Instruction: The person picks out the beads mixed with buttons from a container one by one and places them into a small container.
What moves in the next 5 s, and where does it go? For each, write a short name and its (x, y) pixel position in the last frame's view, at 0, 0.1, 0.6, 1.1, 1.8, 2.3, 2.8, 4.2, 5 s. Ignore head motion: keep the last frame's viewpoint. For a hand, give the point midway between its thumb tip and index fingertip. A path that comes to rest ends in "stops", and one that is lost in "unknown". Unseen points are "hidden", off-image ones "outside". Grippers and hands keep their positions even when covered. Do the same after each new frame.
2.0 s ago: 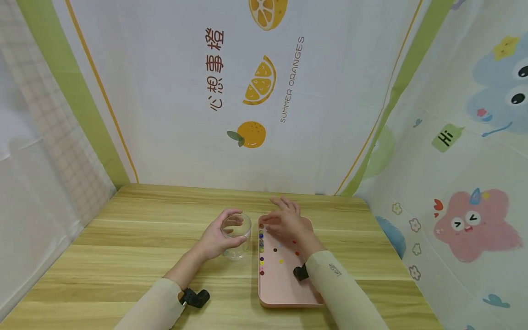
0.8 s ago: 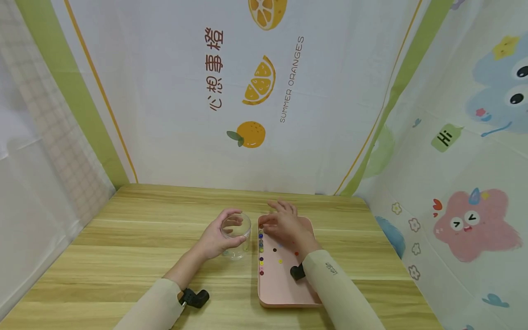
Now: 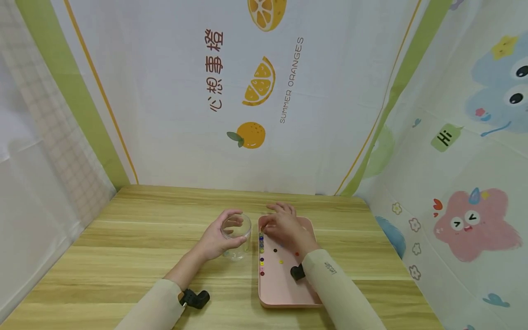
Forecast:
small pale bead: (262, 229) (262, 229) (266, 227) (269, 228) (269, 234) (271, 232) (270, 224) (245, 221) (238, 225)
right hand: (258, 230) (259, 230) (264, 229) (267, 231) (267, 237) (270, 235) (268, 228) (242, 223) (235, 227)

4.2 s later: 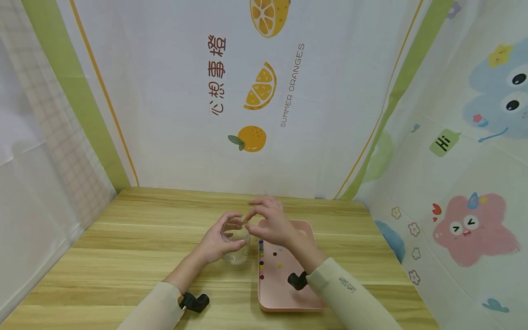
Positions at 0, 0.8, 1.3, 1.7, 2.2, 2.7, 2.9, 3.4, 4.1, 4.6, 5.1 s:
right hand: (242, 225) (235, 229) (235, 228) (238, 220) (254, 212) (264, 212) (266, 215) (263, 230) (258, 235) stops

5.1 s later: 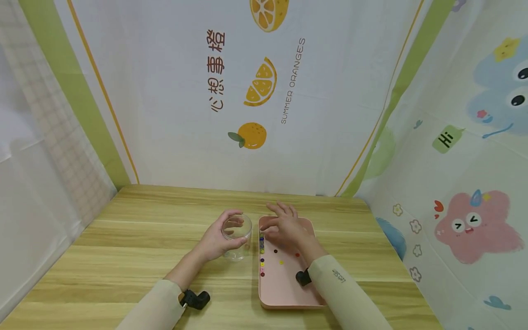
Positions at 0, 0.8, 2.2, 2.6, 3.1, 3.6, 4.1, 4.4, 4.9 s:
small light green bead: (262, 234) (262, 234) (270, 229) (272, 224) (274, 216) (273, 211) (266, 211) (263, 211) (254, 210)
right hand: (259, 234) (259, 235) (267, 231) (270, 226) (271, 219) (270, 214) (264, 213) (259, 213) (251, 213)

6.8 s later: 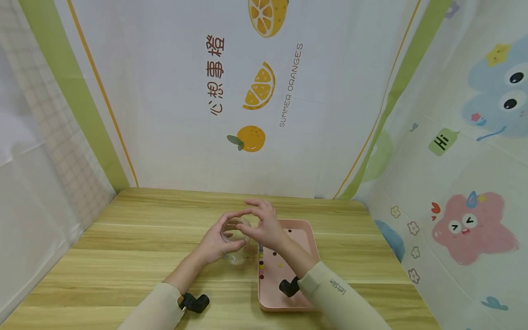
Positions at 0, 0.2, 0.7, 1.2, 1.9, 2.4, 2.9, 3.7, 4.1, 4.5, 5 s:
right hand: (233, 222) (237, 220) (251, 217) (263, 217) (267, 224) (264, 231) (260, 238) stops

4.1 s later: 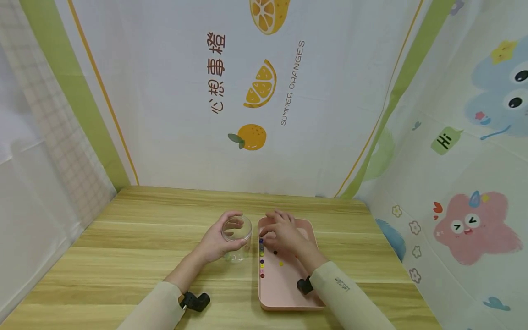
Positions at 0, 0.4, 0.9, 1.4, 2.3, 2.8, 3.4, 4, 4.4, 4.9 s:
small blue bead: (262, 240) (262, 240) (264, 238) (266, 236) (267, 222) (266, 216) (258, 214) (246, 217) (240, 221) hidden
right hand: (259, 241) (259, 242) (261, 240) (263, 238) (263, 224) (262, 219) (254, 216) (243, 221) (237, 225) (235, 222)

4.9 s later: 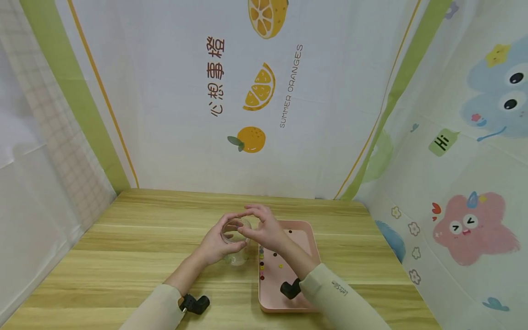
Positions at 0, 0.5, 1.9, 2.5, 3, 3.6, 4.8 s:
right hand: (234, 224) (245, 214) (262, 229) (260, 243) (259, 246) stops

